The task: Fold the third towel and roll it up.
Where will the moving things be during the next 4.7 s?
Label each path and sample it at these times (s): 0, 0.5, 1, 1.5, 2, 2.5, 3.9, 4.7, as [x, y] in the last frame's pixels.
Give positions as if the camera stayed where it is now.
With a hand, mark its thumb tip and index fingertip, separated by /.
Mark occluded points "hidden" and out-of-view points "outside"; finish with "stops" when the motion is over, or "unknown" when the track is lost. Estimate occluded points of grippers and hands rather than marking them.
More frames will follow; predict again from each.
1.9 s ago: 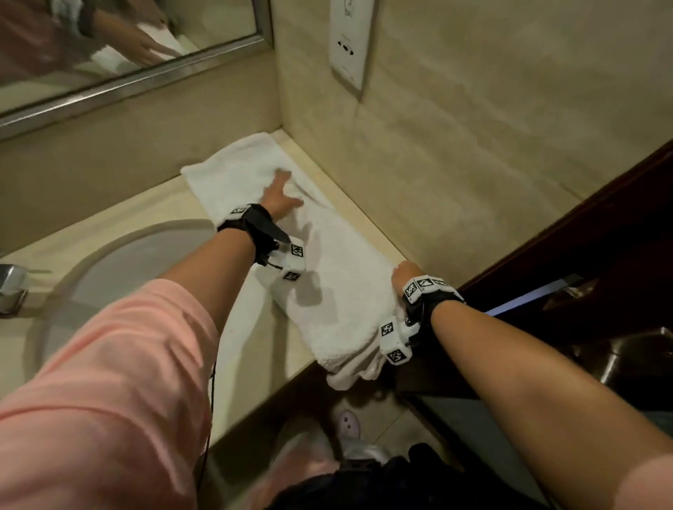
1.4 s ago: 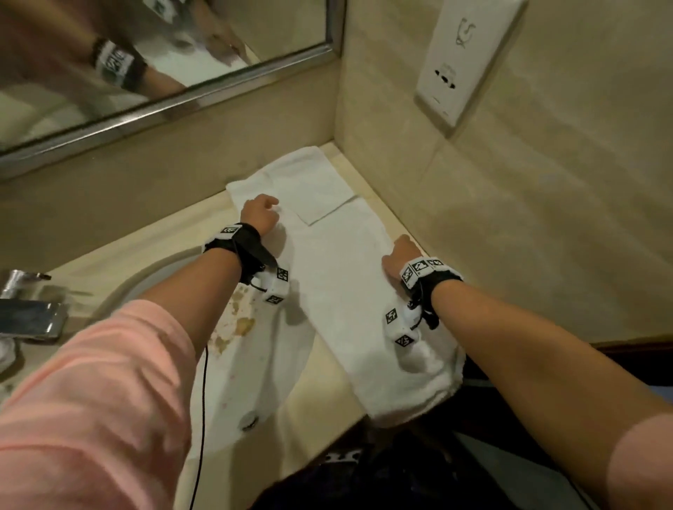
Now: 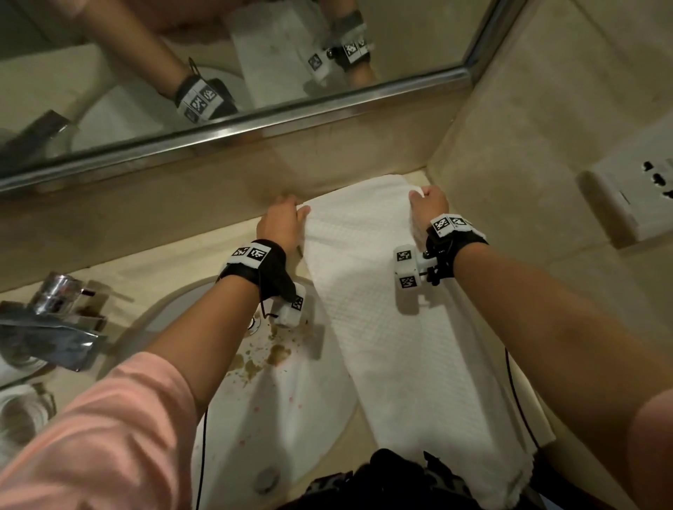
white textured towel: [400, 342] [401, 335] [401, 332] [404, 334] [406, 338] [404, 330] [402, 343] [406, 371]
left hand: [304, 204]/[296, 207] [303, 215]/[290, 212] [297, 208]/[287, 211] [298, 203]/[293, 208] [296, 205]/[289, 206] [288, 206]/[284, 203] [299, 228]/[294, 239] [344, 348]/[336, 337]
right hand: [411, 191]/[410, 196] [403, 178]/[400, 185] [393, 175]/[396, 180] [409, 173]/[413, 176] [406, 188]/[415, 185] [401, 174]/[408, 170] [441, 201]/[441, 193] [491, 382]/[491, 375]

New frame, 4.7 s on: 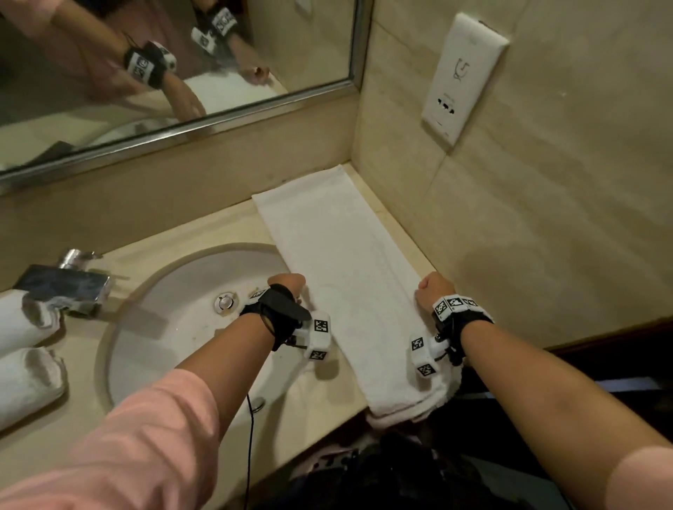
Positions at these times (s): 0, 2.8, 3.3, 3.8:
white textured towel: [357, 297] [369, 312] [366, 310] [361, 306]
left hand: [305, 283]/[300, 283] [338, 415]/[335, 410] [333, 373]/[318, 387] [323, 351]/[321, 371]
right hand: [422, 292]/[422, 289] [445, 340]/[447, 342] [449, 344]/[446, 342] [428, 313]/[436, 330]

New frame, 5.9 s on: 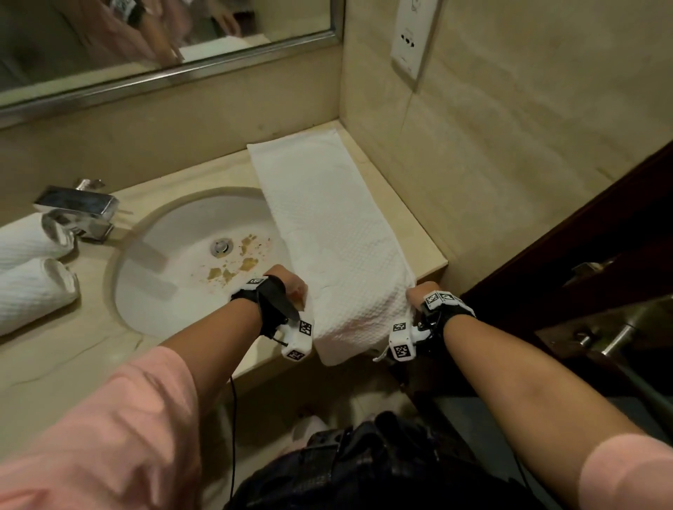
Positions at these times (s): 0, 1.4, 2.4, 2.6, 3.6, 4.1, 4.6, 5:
white textured towel: [339, 247] [332, 234] [336, 238] [336, 238] [346, 260] [342, 257] [338, 250] [339, 248]
left hand: [304, 292]/[294, 289] [327, 350]/[321, 346] [330, 335]/[329, 343] [328, 332]/[331, 354] [370, 403]/[366, 396] [363, 409]/[362, 414] [359, 406]/[353, 411] [346, 410]/[342, 409]
right hand: [409, 291]/[412, 303] [426, 303]/[419, 311] [426, 305]/[427, 313] [420, 299]/[421, 316] [441, 368]/[444, 365] [445, 389]/[447, 383] [441, 377]/[442, 375] [434, 377]/[434, 375]

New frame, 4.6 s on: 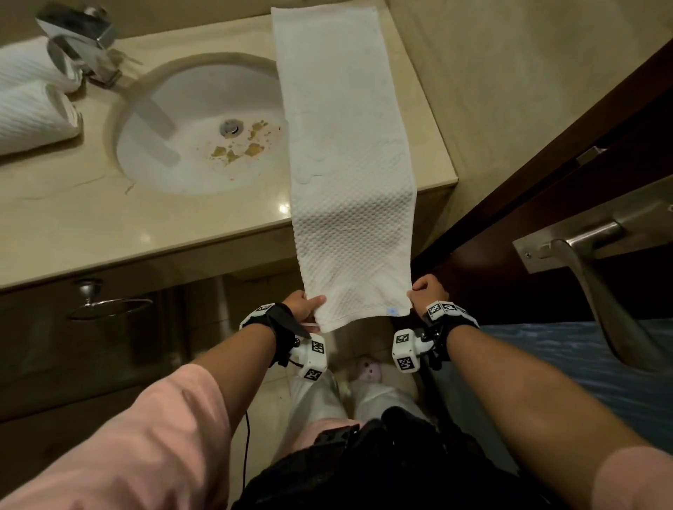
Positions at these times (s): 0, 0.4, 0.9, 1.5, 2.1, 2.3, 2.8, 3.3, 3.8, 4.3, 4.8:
white textured towel: [347, 152] [349, 151] [349, 151] [349, 151] [349, 151] [349, 151] [347, 144] [347, 137] [345, 136] [344, 129] [343, 124]
left hand: [325, 299]/[320, 304] [312, 299]/[310, 299] [273, 197]/[274, 202] [265, 79]/[269, 80] [277, 17]/[281, 18] [278, 14]/[280, 9] [278, 18]/[286, 15] [291, 15]/[295, 11] [283, 43]/[286, 33] [277, 40]/[277, 23] [284, 26]/[286, 23]
right hand: [414, 295]/[416, 292] [407, 293]/[407, 289] [392, 193]/[382, 192] [395, 103]/[389, 107] [374, 29]/[379, 31] [368, 20]/[377, 14] [376, 8]/[378, 11] outside/[384, 0] outside/[382, 1] outside [380, 15]/[370, 3]

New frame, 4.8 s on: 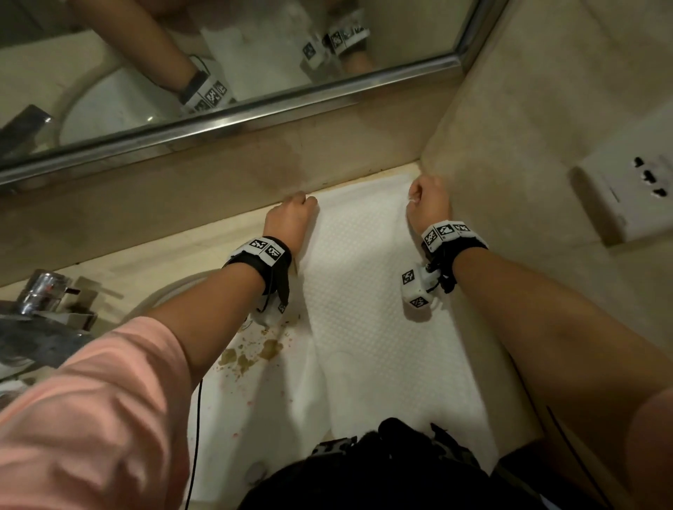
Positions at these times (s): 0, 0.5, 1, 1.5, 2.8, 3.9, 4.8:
white textured towel: [384, 331] [382, 354] [385, 362] [394, 370] [398, 383] [404, 392] [407, 405]
left hand: [302, 220]/[304, 214] [296, 268]/[301, 268] [319, 329]/[315, 340] [341, 375]/[333, 388] [342, 450]/[327, 442] outside outside
right hand: [422, 205]/[411, 195] [458, 294]/[445, 290] [462, 342]/[469, 356] [458, 383]/[476, 401] [485, 451]/[487, 456] [495, 477]/[491, 467] [500, 484]/[503, 497]

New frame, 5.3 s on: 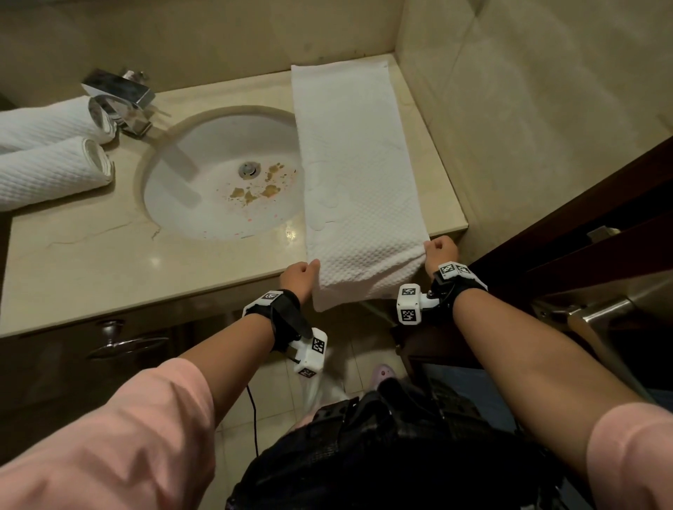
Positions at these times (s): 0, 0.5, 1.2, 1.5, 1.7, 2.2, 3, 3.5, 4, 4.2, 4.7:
white textured towel: [360, 181] [358, 178] [358, 178] [359, 178] [358, 179] [355, 186] [363, 214] [371, 233] [380, 245] stops
left hand: [314, 260]/[309, 279] [334, 271]/[327, 267] [331, 265]/[327, 280] [329, 265]/[328, 279] [328, 263]/[327, 278] [344, 279]/[336, 279] [349, 316]/[346, 321] [341, 346]/[347, 347] [333, 375]/[347, 375] [334, 380]/[340, 374] [352, 384]/[347, 379]
right hand: [430, 243]/[431, 251] [415, 239]/[419, 250] [414, 272]/[424, 268] [407, 274]/[411, 276] [407, 284]/[414, 288] [427, 285]/[425, 295] [423, 321]/[417, 318] [442, 344]/[452, 331] [444, 354]/[456, 350] [444, 355]/[454, 345] [438, 354]/[446, 353]

